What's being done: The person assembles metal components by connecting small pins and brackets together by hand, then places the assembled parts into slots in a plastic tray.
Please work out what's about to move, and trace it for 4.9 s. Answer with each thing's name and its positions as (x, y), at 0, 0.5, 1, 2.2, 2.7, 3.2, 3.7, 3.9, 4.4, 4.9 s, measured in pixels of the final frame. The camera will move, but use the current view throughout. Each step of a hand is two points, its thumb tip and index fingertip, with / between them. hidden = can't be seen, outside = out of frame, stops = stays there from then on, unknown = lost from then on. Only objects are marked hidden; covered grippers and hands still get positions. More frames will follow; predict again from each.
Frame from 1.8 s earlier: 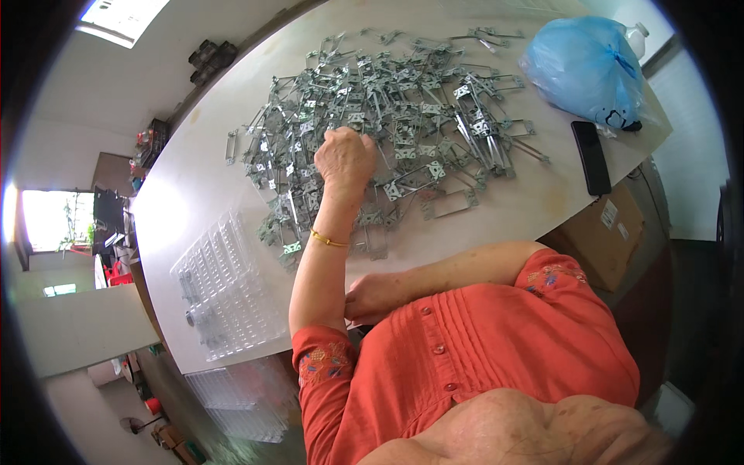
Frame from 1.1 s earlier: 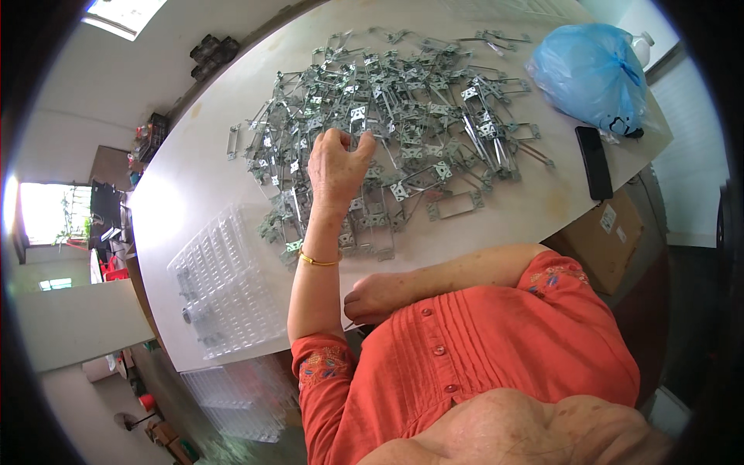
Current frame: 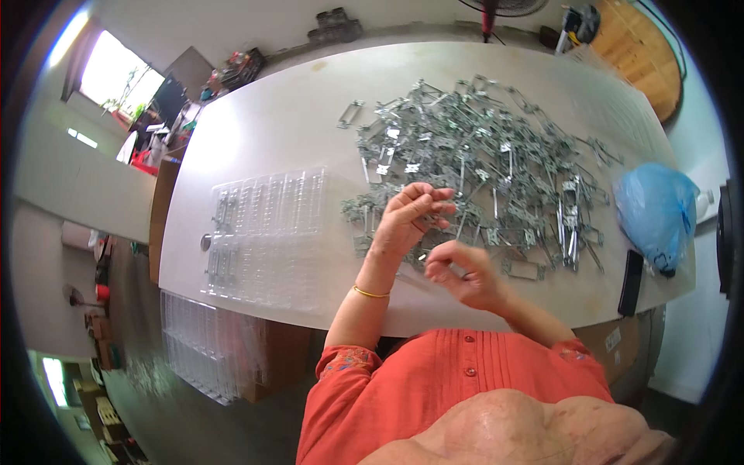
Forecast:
metal frame bracket: (428, 212) (438, 194) (432, 204) (434, 210) (441, 215) (436, 223) (433, 210) (436, 211) (446, 219) (454, 234)
small metal pin: (423, 258) (449, 188) (444, 192) (451, 204) (451, 208) (491, 180) (450, 203) (451, 204) (456, 204) (500, 176)
left hand: (426, 196)/(431, 188) (427, 205)/(427, 197) (421, 197)/(429, 217) (439, 212)/(440, 224) (451, 227)/(440, 232) (444, 224)/(440, 239) (419, 202)/(434, 217) (425, 206)/(434, 227) (442, 221)/(435, 239) (456, 237)/(442, 255)
right hand: (431, 270)/(430, 264) (453, 198)/(454, 193) (454, 201)/(454, 195) (457, 212)/(463, 204) (458, 210)/(455, 210) (494, 187)/(490, 186) (459, 211)/(458, 207) (459, 213)/(459, 208) (464, 204)/(453, 208) (497, 183)/(494, 190)

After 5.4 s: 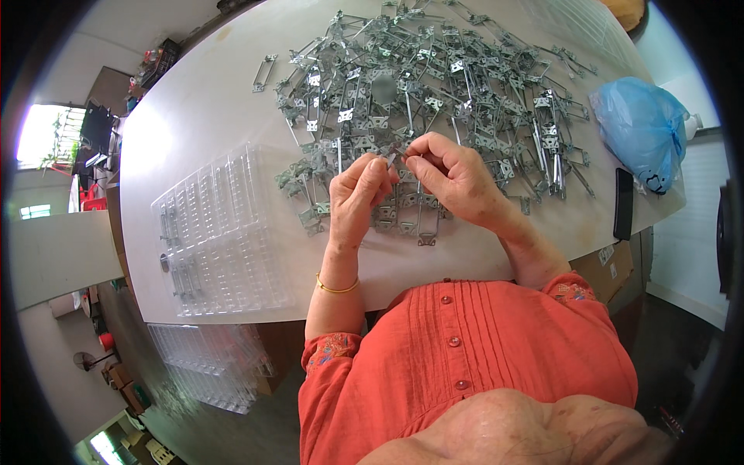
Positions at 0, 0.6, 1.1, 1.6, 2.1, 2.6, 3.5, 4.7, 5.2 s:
metal frame bracket: (389, 164) (391, 164) (392, 161) (380, 164) (380, 165) (387, 165) (422, 168) (387, 113) (415, 143)
small metal pin: (402, 155) (413, 141) (416, 137) (406, 152) (399, 156) (398, 162) (422, 159) (400, 106) (410, 121)
left hand: (374, 158)/(393, 178) (378, 159)/(390, 180) (373, 170)/(383, 146) (376, 186)/(367, 139) (370, 163)/(391, 157) (382, 164)/(394, 158) (432, 183)/(413, 171) (370, 116)/(391, 116) (418, 153)/(414, 142)
right hand: (412, 163)/(412, 164) (424, 152)/(425, 150) (427, 145)/(421, 141) (416, 145)/(409, 150) (412, 164)/(411, 163) (411, 170)/(410, 167) (428, 156)/(427, 154) (417, 114)/(411, 101) (415, 112)/(412, 129)

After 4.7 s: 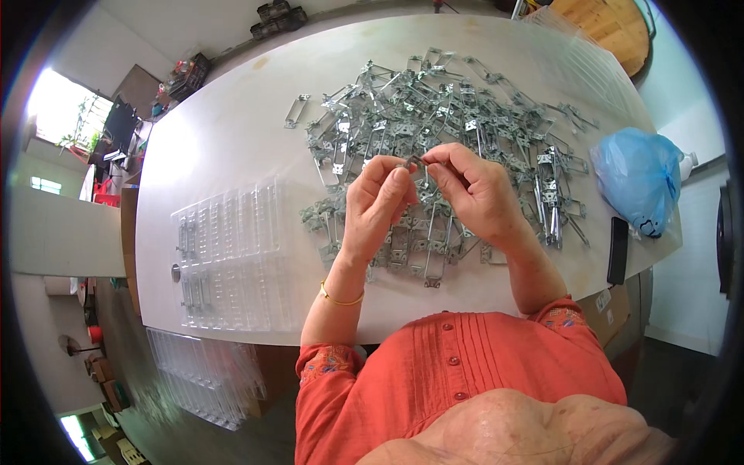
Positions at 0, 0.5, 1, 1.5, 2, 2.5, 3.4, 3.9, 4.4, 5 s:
metal frame bracket: (410, 166) (431, 195) (439, 219) (404, 183) (429, 196) (421, 201) (396, 226) (334, 251) (184, 248) (189, 233)
small metal pin: (422, 162) (429, 175) (476, 128) (420, 177) (435, 192) (450, 198) (431, 218) (431, 218) (408, 297) (406, 305)
left hand: (396, 169)/(413, 169) (433, 204)/(430, 194) (435, 220)/(444, 214) (391, 171)/(416, 182) (431, 204)/(419, 194) (429, 214)/(410, 190) (401, 232)/(396, 224) (343, 232)/(338, 234) (187, 245)/(187, 251) (198, 237)/(195, 241)
right hand: (435, 170)/(431, 158) (434, 169)/(430, 182) (473, 133)/(475, 138) (435, 187)/(435, 185) (441, 193)/(437, 204) (456, 209)/(450, 216) (444, 208)/(437, 211) (437, 221)/(430, 223) (413, 300)/(412, 299) (413, 306)/(414, 307)

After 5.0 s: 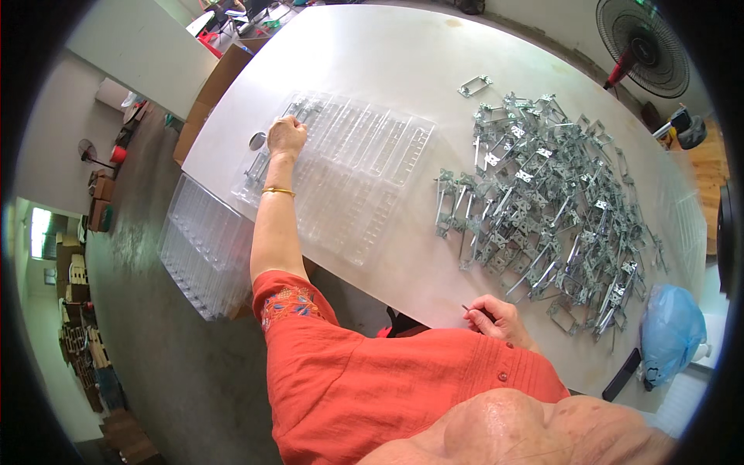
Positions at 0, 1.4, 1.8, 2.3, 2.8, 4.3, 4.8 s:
metal frame bracket: (295, 115) (321, 121) stops
small metal pin: (466, 308) (499, 318) (489, 321) (496, 315) (578, 251) (560, 228) (559, 234)
metal frame bracket: hidden hidden hidden (512, 263) (506, 259) (545, 225) (541, 231)
left hand: (302, 125)/(295, 126) (518, 267)/(514, 263) (527, 260)/(512, 257) (529, 249)/(515, 251) (529, 239)/(519, 241) (540, 218)/(533, 237) (536, 235)/(525, 239)
right hand: (471, 313)/(471, 314) (504, 327)/(500, 326) (497, 330)/(492, 328) (501, 326)/(496, 324) (576, 265)/(572, 260) (564, 234)/(565, 236) (566, 237)/(559, 230)

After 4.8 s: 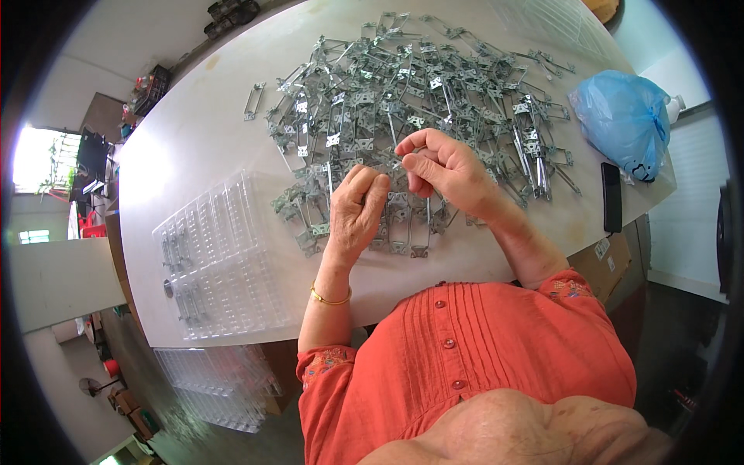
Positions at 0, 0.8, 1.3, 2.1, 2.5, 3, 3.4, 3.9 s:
small metal pin: (400, 160) (408, 165) (410, 152) (403, 165) (408, 169) (431, 139) (399, 170) (409, 171)
metal frame bracket: (387, 170) (397, 177) (371, 172) (386, 176) (400, 186) (387, 181) (388, 176) (393, 177)
left hand: (384, 179)/(380, 191) (401, 195)/(395, 198) (356, 172)/(372, 191) (374, 180)/(379, 196) (396, 198)/(392, 206) (378, 184)/(387, 202) stops
right hand: (407, 158)/(401, 154) (414, 165)/(417, 161) (418, 156)/(417, 157) (412, 166)/(407, 161) (417, 164)/(409, 177) (432, 146)/(431, 153) (410, 177)/(410, 179) (423, 175)/(424, 170)

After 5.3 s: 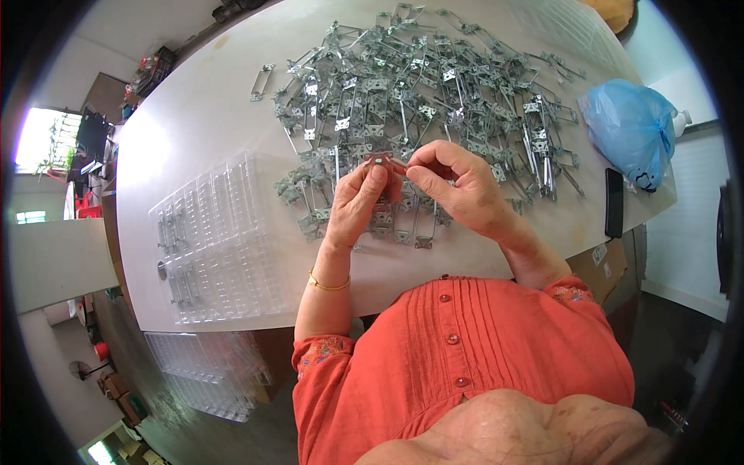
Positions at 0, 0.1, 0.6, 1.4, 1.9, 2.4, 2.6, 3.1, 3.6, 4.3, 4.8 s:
small metal pin: (398, 164) (398, 165) (400, 165) (409, 173) (447, 128) (407, 166) (406, 166) (410, 165) (418, 170) (406, 173) (405, 171)
metal frame bracket: (380, 167) (382, 168) (389, 166) (404, 179) (422, 190) (390, 170) (392, 170) (393, 171) (415, 186) (392, 169) (396, 171)
left hand: (381, 168)/(402, 171) (382, 165)/(403, 168) (398, 168)/(401, 160) (416, 182)/(402, 182) (423, 195)/(422, 181) (372, 163)/(402, 175) (378, 167)/(400, 176) (392, 172)/(396, 170) (417, 190)/(411, 180) (376, 165)/(404, 180) (384, 169)/(395, 186)
right hand: (414, 173)/(412, 169) (414, 175)/(412, 171) (414, 172)/(413, 172) (417, 175)/(412, 173) (453, 131)/(449, 133) (419, 170)/(412, 168) (418, 171)/(413, 170) (421, 168)/(413, 163) (423, 171)/(418, 174) (422, 175)/(415, 172) (415, 178)/(411, 182)

